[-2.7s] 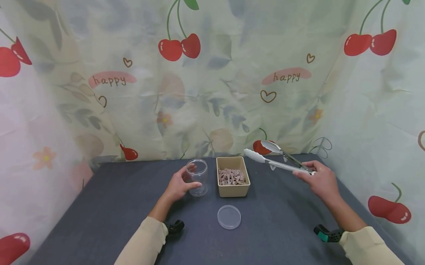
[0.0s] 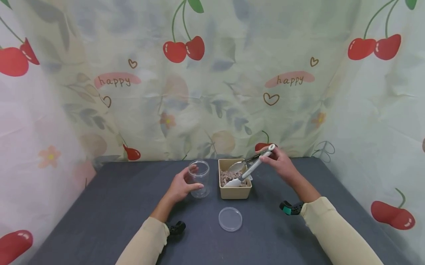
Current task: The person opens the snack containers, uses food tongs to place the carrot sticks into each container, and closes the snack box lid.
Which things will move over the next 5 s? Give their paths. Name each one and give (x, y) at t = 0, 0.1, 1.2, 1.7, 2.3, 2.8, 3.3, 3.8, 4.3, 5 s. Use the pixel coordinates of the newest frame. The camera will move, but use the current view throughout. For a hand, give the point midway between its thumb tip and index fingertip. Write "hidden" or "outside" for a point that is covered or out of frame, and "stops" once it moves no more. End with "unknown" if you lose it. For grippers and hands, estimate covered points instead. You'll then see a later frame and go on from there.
metal food tongs with white tips: (251, 166) (251, 167) (252, 165) (253, 162) (255, 164) (255, 163) (254, 162) (255, 161) (257, 157) (257, 153)
right hand: (257, 154) (256, 154) (248, 160) (251, 157) (252, 160) (251, 160) (250, 159) (251, 158) (252, 155) (253, 150)

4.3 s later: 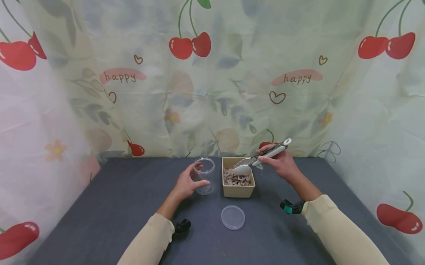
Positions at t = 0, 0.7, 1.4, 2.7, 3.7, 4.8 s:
metal food tongs with white tips: (262, 156) (262, 152) (263, 146) (251, 135) (238, 140) (232, 148)
bunch of pinkish snack sticks: (234, 172) (231, 167) (230, 160) (215, 150) (203, 155) (202, 165)
right hand: (257, 154) (258, 149) (259, 144) (247, 133) (236, 138) (229, 146)

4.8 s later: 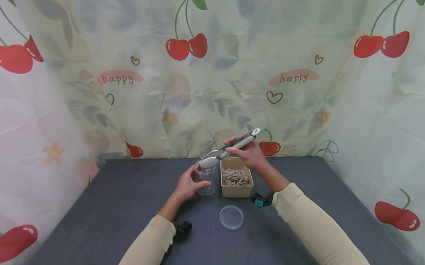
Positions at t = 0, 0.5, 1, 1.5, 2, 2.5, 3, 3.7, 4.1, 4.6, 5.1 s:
metal food tongs with white tips: (229, 148) (229, 149) (230, 148) (232, 145) (239, 142) (250, 144) (256, 150) (260, 157) (259, 160) (256, 162) (255, 162)
bunch of pinkish snack sticks: (200, 166) (201, 170) (207, 191) stops
right hand: (226, 146) (226, 147) (227, 146) (230, 142) (237, 139) (247, 140) (253, 146) (257, 153) (257, 156) (252, 159) (250, 159)

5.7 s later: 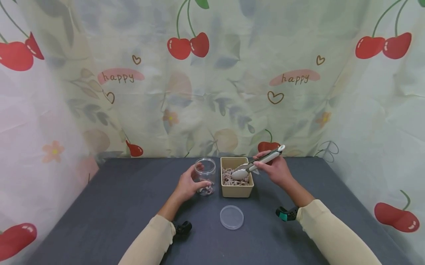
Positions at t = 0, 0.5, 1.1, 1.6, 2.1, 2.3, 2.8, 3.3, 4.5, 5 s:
metal food tongs with white tips: (258, 162) (261, 163) (261, 158) (262, 151) (260, 143) (258, 140) (251, 138) (240, 142) (234, 148) (243, 147)
bunch of pinkish snack sticks: hidden hidden (234, 171) (232, 163) (226, 158) (223, 156) (214, 154) (205, 158) (208, 188) hidden
right hand: (253, 159) (257, 159) (257, 154) (257, 148) (255, 140) (254, 138) (247, 136) (237, 139) (231, 146) (240, 144)

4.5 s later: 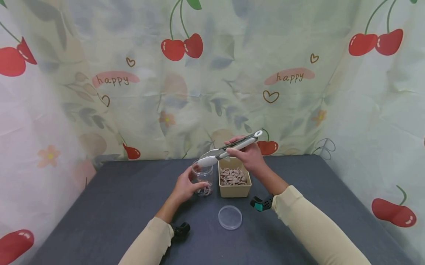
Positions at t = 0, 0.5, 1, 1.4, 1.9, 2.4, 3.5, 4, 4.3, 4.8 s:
metal food tongs with white tips: (230, 148) (239, 147) (252, 146) (258, 151) (257, 158) (252, 160) stops
right hand: (228, 146) (236, 144) (249, 143) (255, 147) (255, 153) (250, 155) (245, 159) (245, 158) stops

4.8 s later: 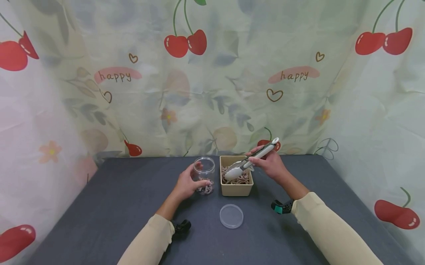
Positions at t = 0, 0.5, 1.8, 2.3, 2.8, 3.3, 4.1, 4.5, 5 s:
metal food tongs with white tips: (252, 159) (253, 154) (255, 136) (246, 133) (235, 139) (230, 143) (230, 146) (235, 143) (249, 140)
bunch of pinkish snack sticks: hidden (226, 170) (223, 152) (211, 150) (202, 156) (199, 162) (207, 186) hidden hidden
right hand: (248, 155) (249, 151) (251, 133) (243, 131) (233, 136) (229, 141) (228, 143) (234, 139) (247, 137)

